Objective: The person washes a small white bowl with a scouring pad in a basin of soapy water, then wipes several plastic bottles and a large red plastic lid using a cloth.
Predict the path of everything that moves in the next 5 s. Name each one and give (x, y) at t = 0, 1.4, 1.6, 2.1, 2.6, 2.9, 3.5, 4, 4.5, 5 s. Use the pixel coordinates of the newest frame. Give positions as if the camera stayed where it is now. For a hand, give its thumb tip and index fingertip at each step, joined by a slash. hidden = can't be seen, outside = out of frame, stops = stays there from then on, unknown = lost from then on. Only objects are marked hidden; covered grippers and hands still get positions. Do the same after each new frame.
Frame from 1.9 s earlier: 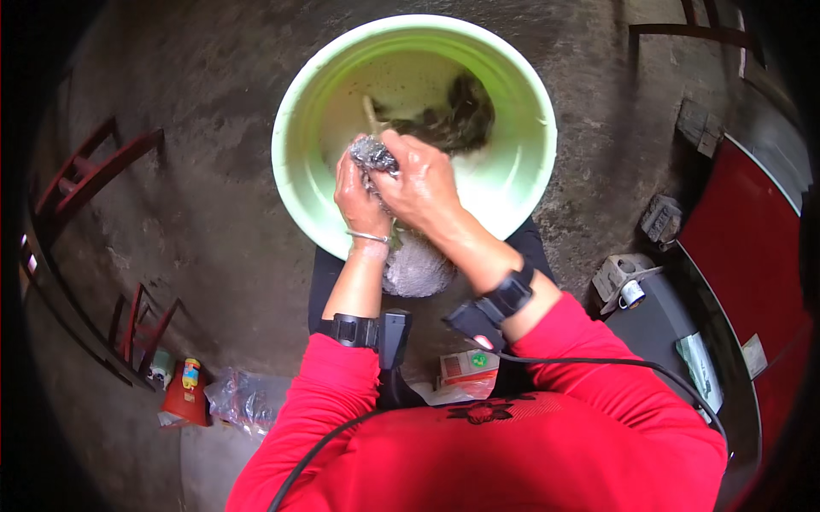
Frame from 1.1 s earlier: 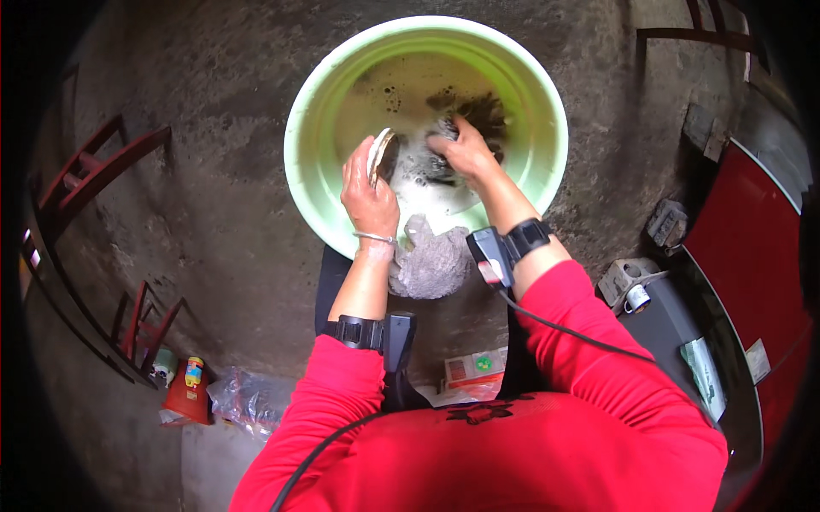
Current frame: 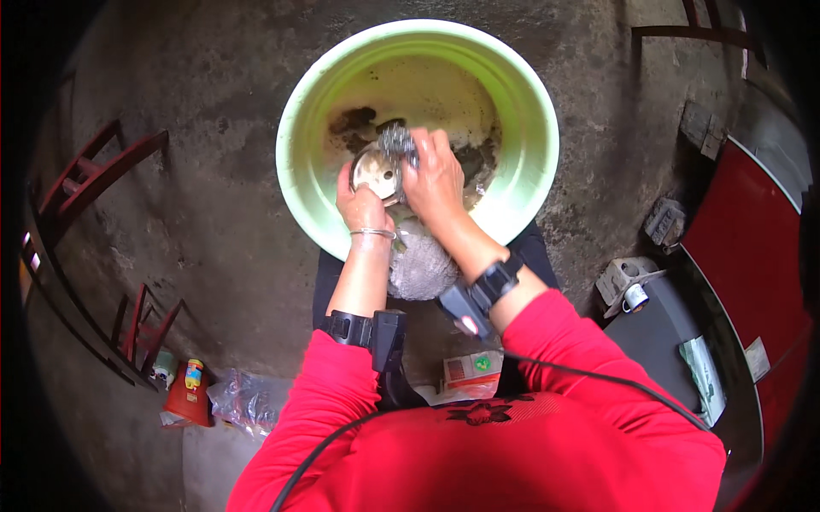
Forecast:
small round white lid: (378, 175) (363, 159) (376, 162) (387, 157) (406, 131) (390, 142) (587, 286) (644, 349) (612, 366) (637, 309)
steel wool scouring pad: (398, 143) (397, 146) (405, 146) (408, 173) (516, 164) (533, 197) (566, 359) (629, 383) (602, 370) (629, 314)
left hand: (369, 177)/(353, 154) (376, 178)/(364, 168) (382, 180)/(377, 169) (387, 169)/(394, 163) (405, 152)/(432, 148) (411, 168)/(471, 175) (583, 299)/(582, 299) (638, 362)/(632, 349) (646, 280)/(643, 268) (542, 240)/(533, 227)
right hand: (409, 156)/(413, 135) (408, 162)/(413, 139) (419, 158)/(420, 134) (423, 174)/(420, 145) (528, 164)/(536, 135) (536, 204)/(568, 181) (584, 355)/(597, 324) (637, 382)/(643, 371) (612, 367)/(616, 367) (635, 310)/(640, 311)

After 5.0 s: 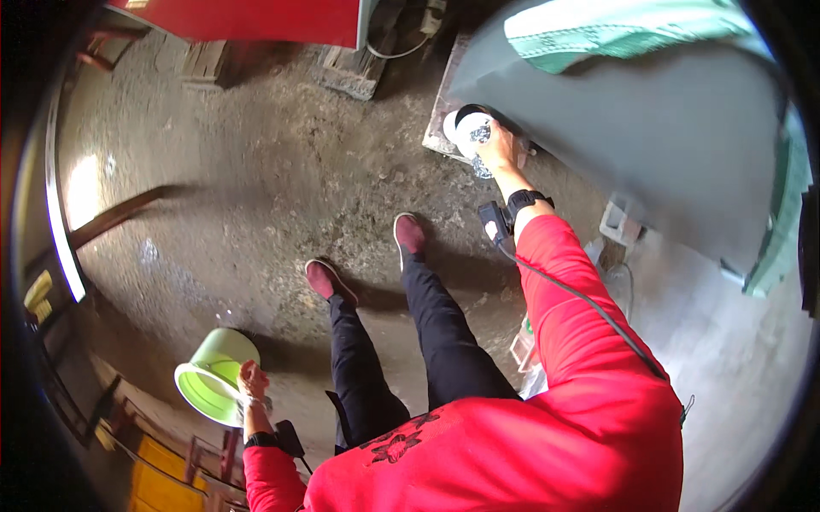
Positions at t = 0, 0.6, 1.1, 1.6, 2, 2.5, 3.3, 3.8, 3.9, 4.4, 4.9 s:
steel wool scouring pad: (483, 148) (481, 136) (485, 136) (486, 137) (507, 150) (307, 230) (83, 236) (77, 256) (77, 247) (63, 280) (66, 267)
left hand: (254, 360)/(253, 357) (322, 366)/(320, 361) (324, 374)/(322, 369) (322, 372)/(321, 368) (320, 372)/(319, 367) (311, 404)/(309, 397) (298, 415)/(296, 412) (286, 404)/(287, 401) (289, 410)/(290, 407) (327, 407)/(328, 404) (359, 428)/(358, 423)
right hand: (476, 138)/(490, 120) (474, 131)/(482, 113) (477, 129)/(483, 111) (478, 131)/(481, 113) (497, 140)/(504, 131) (292, 235)/(285, 218) (77, 249)/(66, 231) (73, 253)/(67, 259) (74, 242)/(65, 251) (81, 289)/(73, 308) (261, 395)/(238, 403)

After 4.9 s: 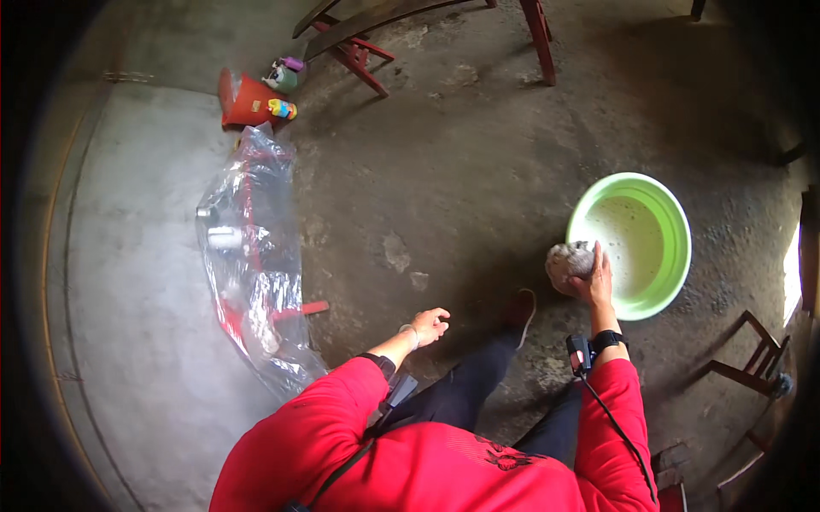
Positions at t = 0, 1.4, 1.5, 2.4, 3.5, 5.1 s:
gray-brown cloth: (570, 266) outside outside (496, 508) (467, 473) (199, 71)
left hand: (445, 322)/(448, 314) (527, 479)/(528, 470) (524, 472)/(525, 462) (520, 459)/(522, 451) (446, 420)/(511, 384) (195, 73)/(196, 72)
right hand: (575, 277)/(600, 238) outside (503, 506)/outside outside (554, 495)/(581, 435) (205, 60)/(204, 71)

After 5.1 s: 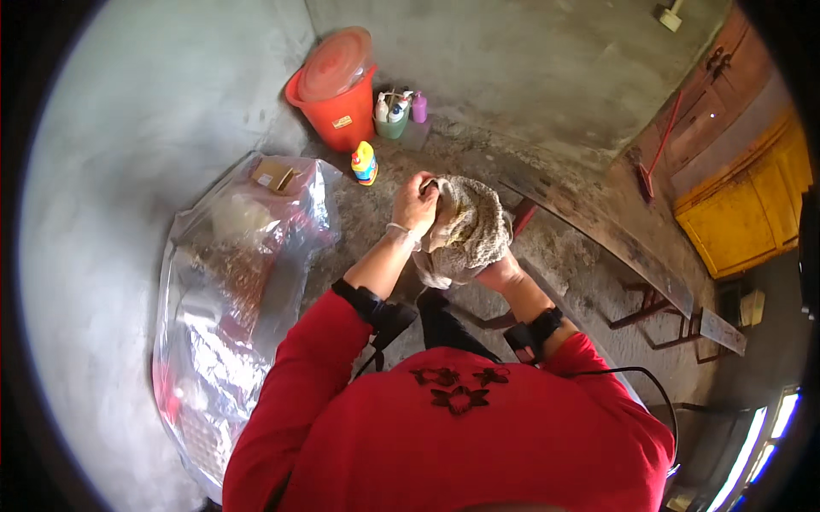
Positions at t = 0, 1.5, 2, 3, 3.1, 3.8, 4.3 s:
gray-brown cloth: (464, 228) (389, 109) (408, 93) (415, 73) (418, 71) (429, 122) (396, 163)
cream spray bottle: (382, 109) (382, 109) (382, 109) (389, 81) (391, 83) (405, 150) hidden
left hand: (434, 183)/(432, 176) (407, 143)/(407, 144) (411, 145)/(411, 145) (396, 91)/(390, 81) (398, 93)/(392, 84) (412, 155)/(410, 157) (401, 161)/(384, 166)
right hand: (484, 221)/(458, 217) (385, 108)/(383, 96) (407, 88)/(403, 91) (422, 58)/(413, 61) (424, 56)/(414, 60) (430, 110)/(422, 120) (400, 164)/(392, 156)

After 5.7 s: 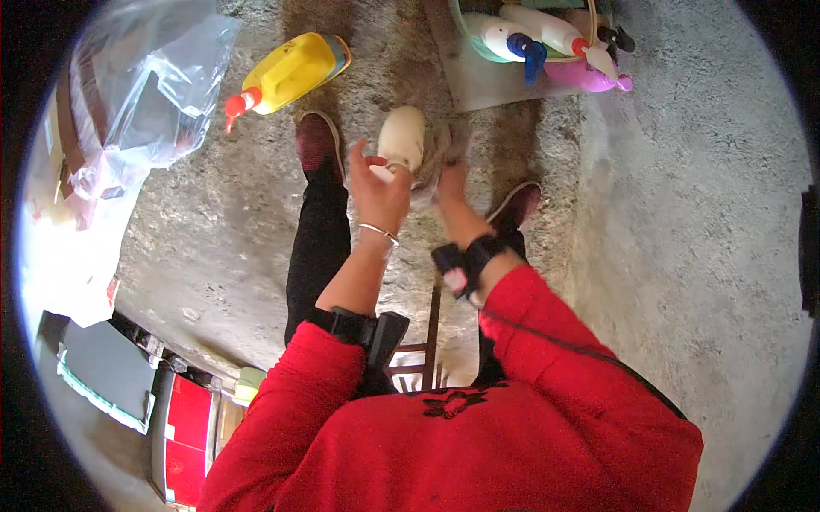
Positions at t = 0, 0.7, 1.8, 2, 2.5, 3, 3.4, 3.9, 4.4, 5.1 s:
gray-brown cloth: (438, 154) (481, 160) (438, 187) (419, 178) (407, 150) (389, 179) (381, 214) (452, 241) (447, 261) (459, 254)
cream spray bottle: (401, 140) (413, 152) (416, 171) (394, 166) (409, 180) (362, 179) (385, 180) (404, 155) (490, 12) outside
left hand: (385, 171)/(351, 144) (416, 210)/(427, 196) (413, 194)/(415, 177) (402, 175)/(387, 153) (403, 197)/(389, 151) (365, 185)/(356, 177) (361, 195)/(355, 192) (360, 211)/(345, 193) (468, 36)/(414, 13) outside
right hand: (422, 146)/(419, 139) (468, 163)/(462, 141) (435, 180)/(437, 160) (427, 165)/(435, 147) (418, 158)/(420, 144) (405, 181)/(416, 164) (402, 200)/(387, 193) (478, 242)/(458, 225) (455, 260)/(445, 241) (469, 254)/(459, 241)

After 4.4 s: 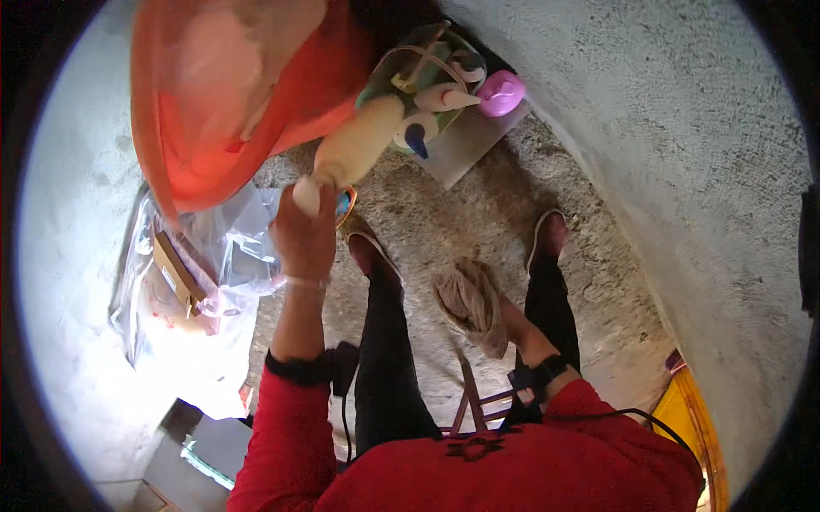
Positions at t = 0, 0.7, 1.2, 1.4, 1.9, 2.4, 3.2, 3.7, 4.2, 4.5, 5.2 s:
gray-brown cloth: (471, 305) (484, 296) (489, 295) (498, 274) (433, 249) (441, 269) (427, 267) (432, 316) (421, 324) (417, 324) (398, 268)
cream spray bottle: (355, 145) (386, 107) (386, 107) (386, 107) (386, 107) hidden hidden hidden hidden hidden hidden
white bottle with blue pump: (416, 129) (416, 129) (414, 131) (410, 160) (404, 248) (411, 254) (414, 246) (415, 258) (414, 258) (419, 256) (418, 243)
left hand: (334, 181)/(315, 181) (377, 118)/(359, 116) (401, 137)/(388, 138) (390, 196)/(377, 188) (410, 248)/(415, 248) (425, 280)/(409, 275) (420, 292)/(415, 291) (422, 280)/(417, 280) (411, 282)/(427, 288) (417, 304)/(423, 291) (402, 283)/(395, 260)
right hand: (475, 301)/(469, 290) (490, 293)/(483, 286) (487, 294)/(491, 275) (491, 280)/(500, 255) (430, 259)/(440, 228) (438, 285)/(446, 261) (433, 286)/(425, 272) (434, 301)/(434, 292) (420, 317)/(412, 309) (419, 315)/(416, 305) (421, 295)/(427, 269)

